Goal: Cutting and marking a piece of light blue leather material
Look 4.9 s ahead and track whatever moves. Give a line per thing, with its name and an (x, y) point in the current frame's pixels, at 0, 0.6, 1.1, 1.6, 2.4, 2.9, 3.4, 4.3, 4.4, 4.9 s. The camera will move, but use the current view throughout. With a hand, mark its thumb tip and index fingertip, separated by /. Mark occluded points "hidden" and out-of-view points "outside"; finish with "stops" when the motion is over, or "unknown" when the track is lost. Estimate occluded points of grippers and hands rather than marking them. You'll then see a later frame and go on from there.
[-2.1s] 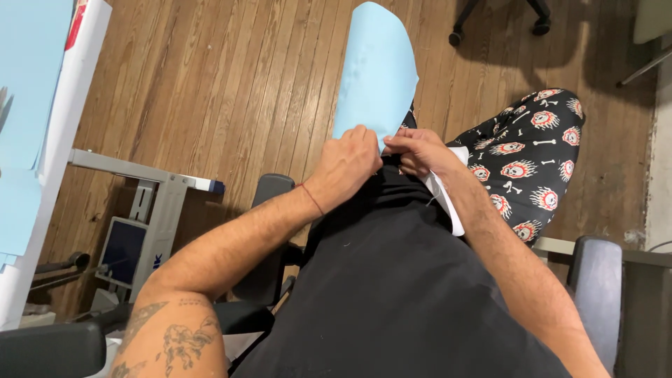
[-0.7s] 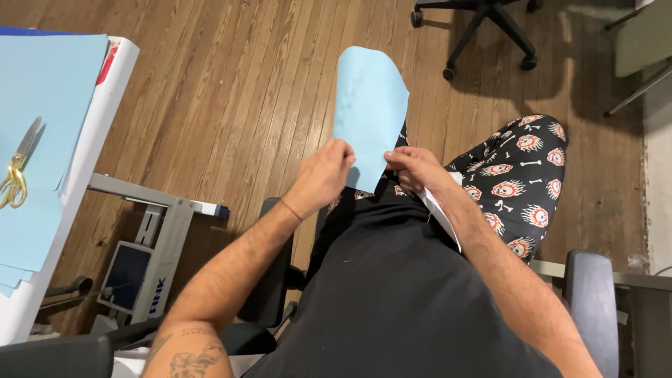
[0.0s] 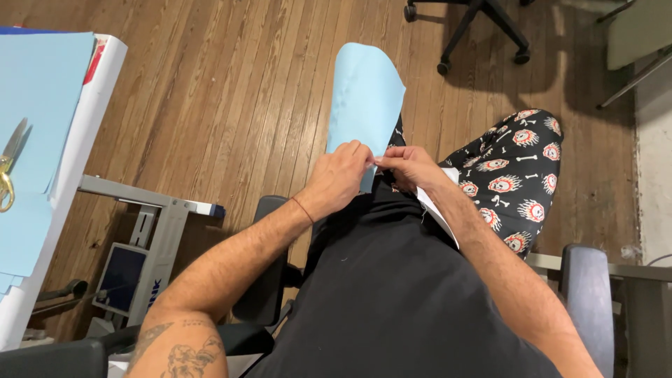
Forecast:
light blue leather piece: (365, 110) (365, 110) (368, 104) (364, 100) (354, 114) (359, 109) (357, 109) (355, 111) (357, 110) (360, 127)
left hand: (368, 162)/(363, 163) (370, 175)/(369, 173) (372, 168)/(368, 165) (377, 156)/(377, 153) (377, 169)/(373, 167) (361, 156)/(361, 151) (379, 172)/(374, 169) (360, 150)/(361, 144) (355, 148)/(364, 139) (371, 165)/(372, 146)
right hand: (379, 164)/(381, 164) (381, 157)/(384, 157) (380, 159)/(384, 154) (378, 153)/(379, 162) (387, 171)/(384, 173) (386, 168)/(383, 172) (384, 168)/(381, 168) (384, 165)/(381, 170) (386, 168)/(384, 173) (389, 155)/(387, 152)

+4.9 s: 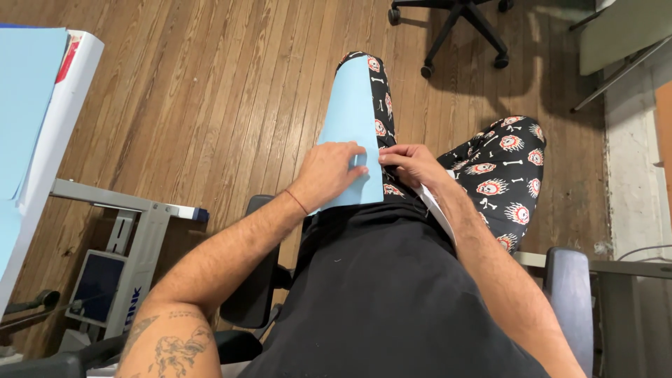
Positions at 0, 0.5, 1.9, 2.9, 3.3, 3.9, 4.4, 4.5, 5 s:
light blue leather piece: (352, 131) (349, 130) (354, 141) (345, 149) (343, 161) (346, 156) stops
left hand: (363, 169)/(363, 150) (369, 158)/(367, 156) (348, 148)/(357, 128) (300, 109)/(296, 96) (358, 145)/(352, 110) (361, 142)/(363, 128) (355, 125)/(351, 127) (340, 115)/(337, 117) (366, 137)/(364, 135)
right hand: (381, 159)/(378, 156) (378, 162)/(376, 159) (379, 157)/(375, 151) (374, 156)/(372, 155) (369, 139)/(369, 140) stops

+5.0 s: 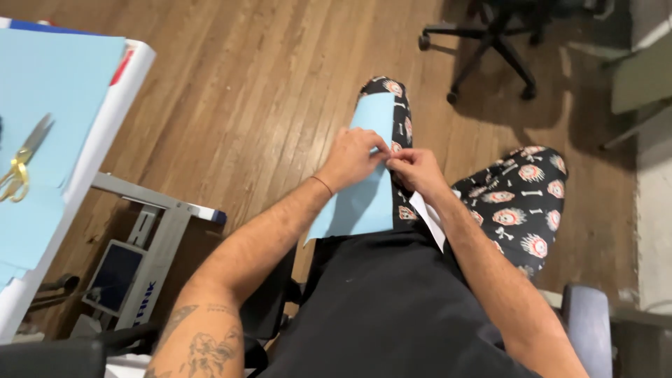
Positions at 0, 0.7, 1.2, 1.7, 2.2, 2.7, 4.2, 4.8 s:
light blue leather piece: (368, 173) (368, 172) (546, 52) (510, 239) (474, 190) (452, 108) (436, 105) (427, 97)
black and white fabric piece: (427, 217) (425, 182) hidden outside (601, 147) (520, 58) hidden hidden
left hand: (387, 156)/(385, 154) (380, 137)/(382, 108) outside (506, 171)/(506, 115) (452, 97)/(457, 57) (423, 71)/(408, 44) (410, 51)/(408, 52) (404, 51)/(409, 44)
right hand: (388, 161)/(387, 158) (404, 106)/(402, 108) outside (574, 130)/(554, 141) (505, 86)/(500, 100) (486, 47)/(482, 58) (433, 91)/(445, 76) (417, 116)/(419, 94)

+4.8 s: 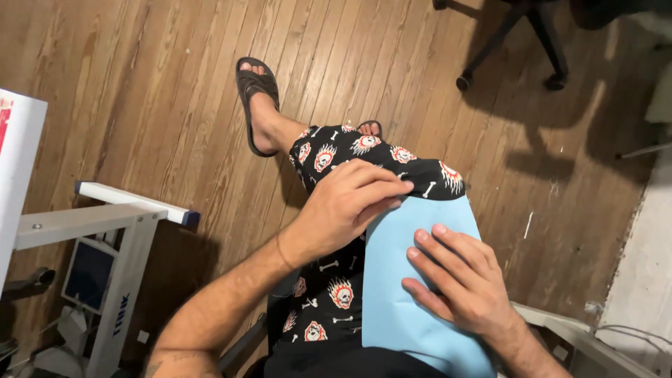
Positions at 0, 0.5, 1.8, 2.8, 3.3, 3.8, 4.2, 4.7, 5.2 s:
light blue leather piece: (420, 281) (418, 281) (434, 281) (422, 279) (424, 274) (435, 278) (431, 276) (436, 276) (437, 276)
left hand: (398, 199)/(405, 188) (313, 143)/(327, 130) (392, 198)/(391, 198) (356, 160)/(358, 141) (390, 182)/(393, 182) (430, 208)/(433, 201) (380, 157)/(373, 161) (417, 184)/(411, 186) (417, 214)/(418, 206)
right hand: (404, 279)/(411, 254) (404, 276)/(407, 252) (374, 285)/(379, 250) (371, 287)/(377, 253) (370, 287)/(376, 253) (366, 288)/(376, 258) stops

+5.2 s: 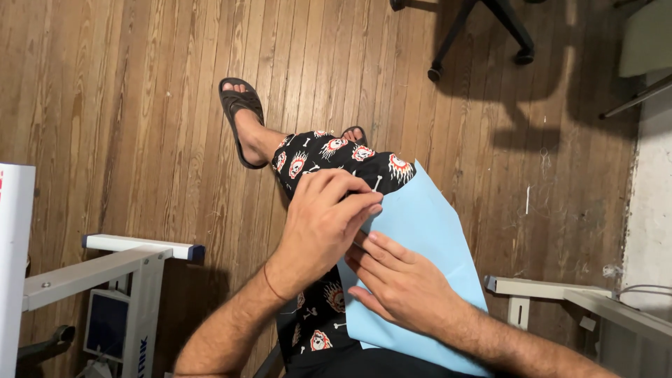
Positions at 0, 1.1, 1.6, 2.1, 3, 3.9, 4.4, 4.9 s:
light blue leather piece: (412, 262) (411, 262) (413, 264) (409, 260) (391, 284) (396, 262) (399, 268) (408, 268)
left hand: (378, 206)/(377, 199) (375, 195)/(372, 201) (373, 198)/(368, 188) (324, 170)/(331, 181) (395, 227)/(369, 170) (354, 164)/(355, 164) (390, 203)/(386, 199) (333, 249)/(321, 220)
right hand: (349, 290)/(350, 255) (353, 294)/(349, 259) (349, 295)/(346, 259) (333, 302)/(337, 263) (405, 162)/(410, 166) (432, 144)/(432, 157) (442, 140)/(451, 118) (445, 222)/(448, 195)

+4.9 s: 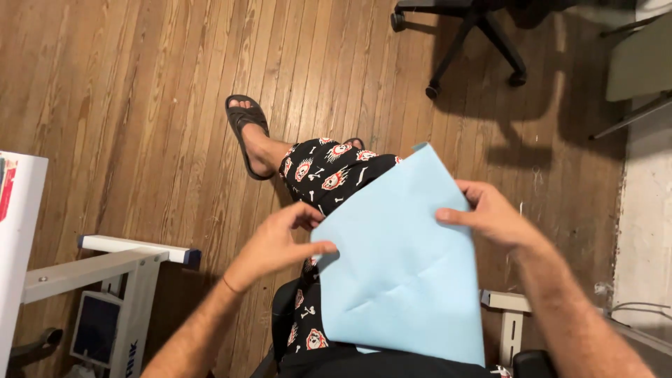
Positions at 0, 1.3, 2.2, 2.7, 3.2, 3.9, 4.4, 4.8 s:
light blue leather piece: (401, 262) (484, 226) (181, 248) outside outside hidden hidden hidden
black and white fabric piece: hidden (476, 309) (476, 309) (476, 309) (523, 237) outside outside outside
left hand: (330, 242)/(320, 215) (449, 226)/(454, 191) (117, 104)/(125, 108) unknown
right hand: (436, 220)/(440, 195) (578, 283)/(526, 212) (369, 298)/(351, 254) (382, 275)/(376, 251) (639, 266)/(618, 226) outside outside outside

